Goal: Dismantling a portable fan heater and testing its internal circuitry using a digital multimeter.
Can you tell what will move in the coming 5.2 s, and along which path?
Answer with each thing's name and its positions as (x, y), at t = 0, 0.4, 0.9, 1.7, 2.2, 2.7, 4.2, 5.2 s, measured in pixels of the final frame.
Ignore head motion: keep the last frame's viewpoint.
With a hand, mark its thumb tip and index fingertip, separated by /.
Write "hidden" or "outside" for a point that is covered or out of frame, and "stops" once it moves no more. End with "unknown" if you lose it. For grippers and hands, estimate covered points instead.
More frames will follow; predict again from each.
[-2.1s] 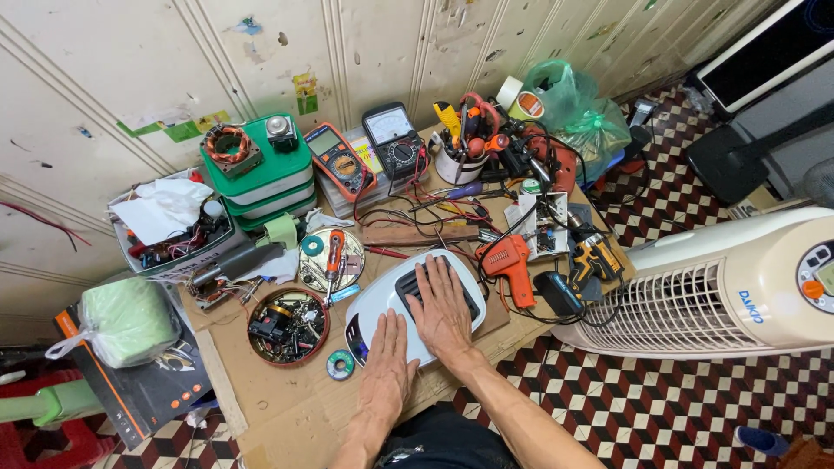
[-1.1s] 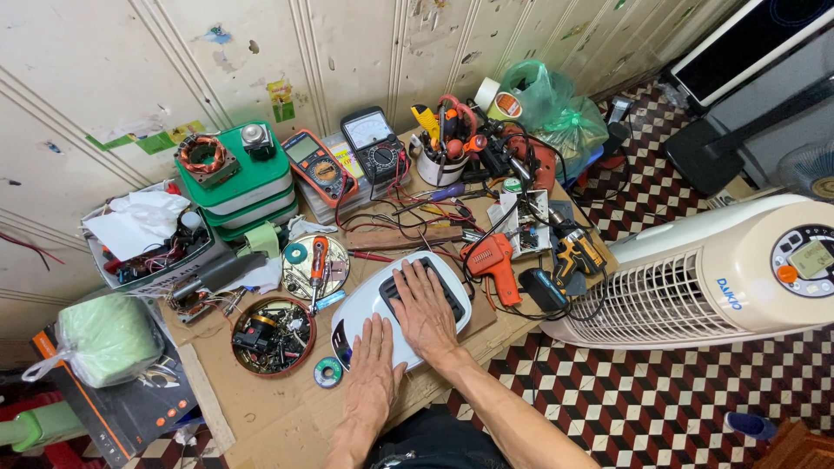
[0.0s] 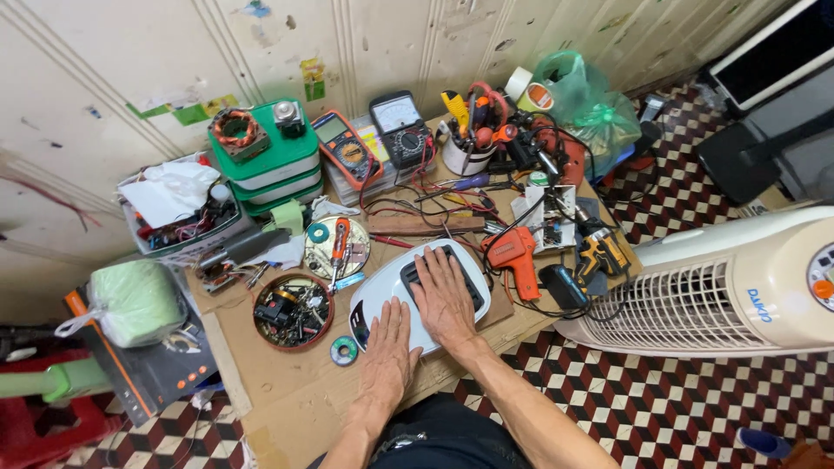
left hand: (418, 349)/(403, 305) (420, 353)/(403, 307) (416, 354)/(400, 311) (414, 352)/(398, 308) (414, 351)/(397, 306) (414, 351)/(397, 305) (411, 360)/(395, 314) (471, 291)/(466, 258)
right hand: (412, 288)/(419, 257) (412, 291)/(418, 259) (412, 292)/(418, 260) (415, 286)/(423, 255) (413, 284)/(421, 252) (413, 284)/(422, 251) (438, 277)/(451, 249) (474, 339)/(490, 323)

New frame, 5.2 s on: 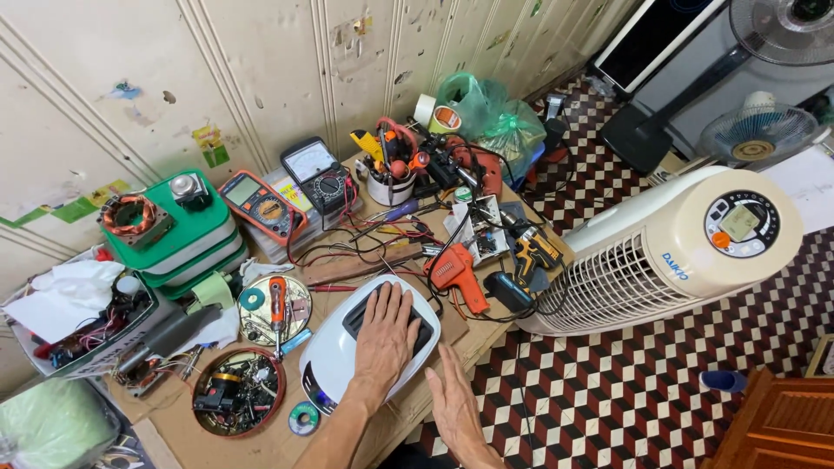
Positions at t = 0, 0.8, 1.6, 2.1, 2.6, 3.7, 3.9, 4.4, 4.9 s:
left hand: (418, 321)/(405, 290) (416, 320)/(409, 293) (412, 320)/(409, 294) (410, 322)/(409, 296) (381, 348)/(349, 316) (394, 437)/(357, 392) stops
right hand: (433, 367)/(446, 345) (412, 380)/(436, 337) (413, 382)/(434, 339) (413, 384)/(434, 339) (414, 381)/(432, 332) (361, 348)/(360, 309) stops

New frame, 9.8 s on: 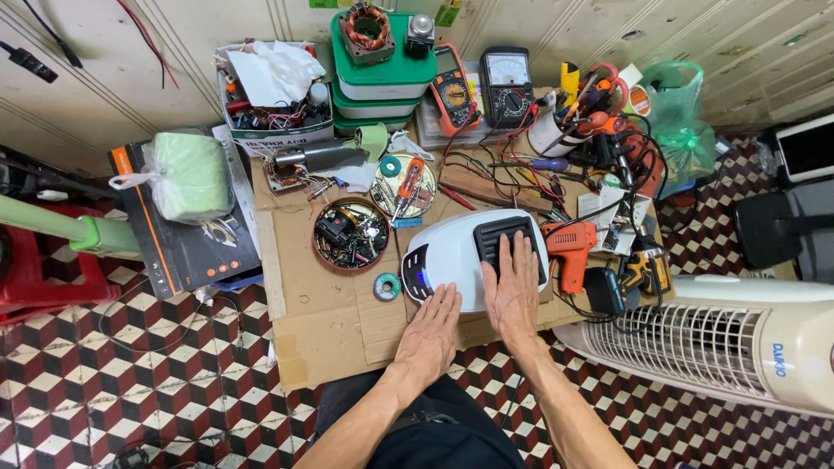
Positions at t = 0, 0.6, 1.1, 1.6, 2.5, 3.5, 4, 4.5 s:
left hand: (448, 345)/(455, 294) (410, 296)/(400, 278) (408, 291)/(399, 279) (403, 298)/(390, 286) (401, 291)/(395, 280) (436, 293)/(431, 296) (442, 287)/(437, 288) (434, 285)/(438, 285)
right hand: (484, 266)/(506, 236) (493, 292)/(522, 271) (558, 262)/(568, 251) (548, 254)/(552, 234) (510, 263)/(529, 240) (517, 223)/(525, 205) (518, 217)/(522, 202) (521, 214)/(524, 200)

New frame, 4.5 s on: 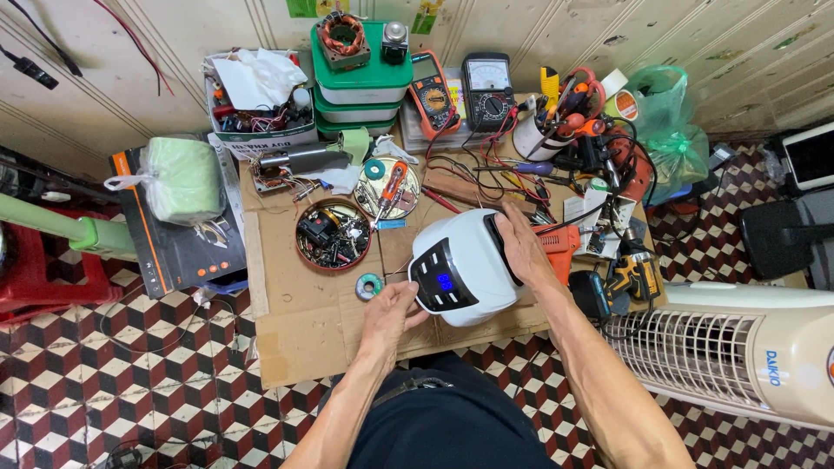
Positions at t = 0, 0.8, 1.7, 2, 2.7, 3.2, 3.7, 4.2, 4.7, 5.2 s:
white portable fan heater: (467, 267) (465, 267) (466, 265) (466, 266) (467, 267) (466, 265) (454, 269) (439, 275) (449, 266) (479, 269)
left hand: (413, 285)/(420, 286) (415, 284)/(420, 284) (433, 257)/(415, 282) (432, 258)/(416, 282) (432, 259)/(416, 283) (431, 258)/(416, 281) (398, 268)/(394, 286) (375, 263)/(374, 271) (376, 262)/(368, 271) (354, 239)/(393, 254)
right hand: (501, 216)/(507, 202) (501, 215)/(507, 202) (500, 215)/(506, 203) (499, 215)/(506, 201) (500, 216)/(506, 202) (500, 215)/(506, 202) (522, 222)/(521, 217) (511, 252)/(501, 261) (521, 246)/(506, 248) (564, 218)/(524, 226)

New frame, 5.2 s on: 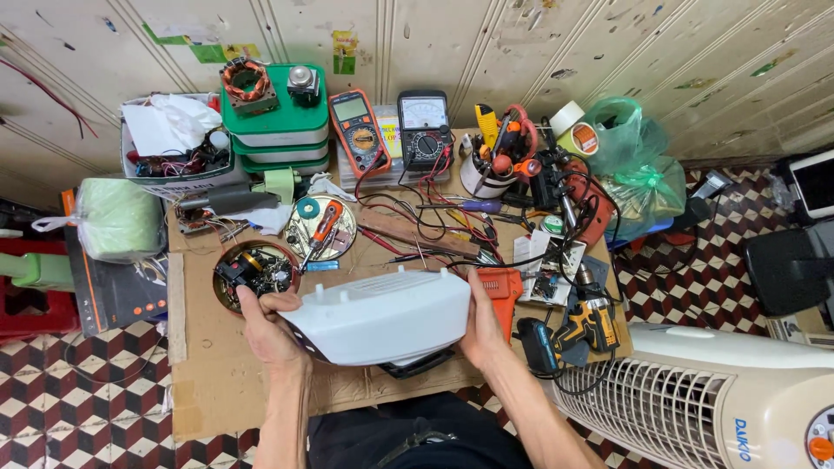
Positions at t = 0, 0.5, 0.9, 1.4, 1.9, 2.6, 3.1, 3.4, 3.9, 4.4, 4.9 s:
white vented heater back cover: (378, 287) (379, 306) (373, 308) (370, 315) (370, 320) (356, 323) (358, 323) (357, 320) (324, 259) (242, 247) (269, 213)
left hand: (237, 296)/(285, 310) (278, 302)/(315, 293) (285, 306)/(311, 293) (288, 310)/(307, 299) (286, 310)/(306, 297) (283, 346)/(268, 322) (287, 343)/(269, 319) (273, 343)/(260, 320) (216, 293)/(209, 275) (152, 326)/(138, 298) (203, 269)/(208, 265)
right hand: (478, 271)/(448, 275) (462, 292)/(452, 270) (456, 301)/(450, 275) (438, 320)/(447, 290) (430, 324)/(445, 293) (426, 320)/(442, 292) (421, 322)/(437, 289) (425, 320)/(448, 286) (410, 229)/(422, 201) (304, 154)/(318, 171) (417, 179)/(419, 169)

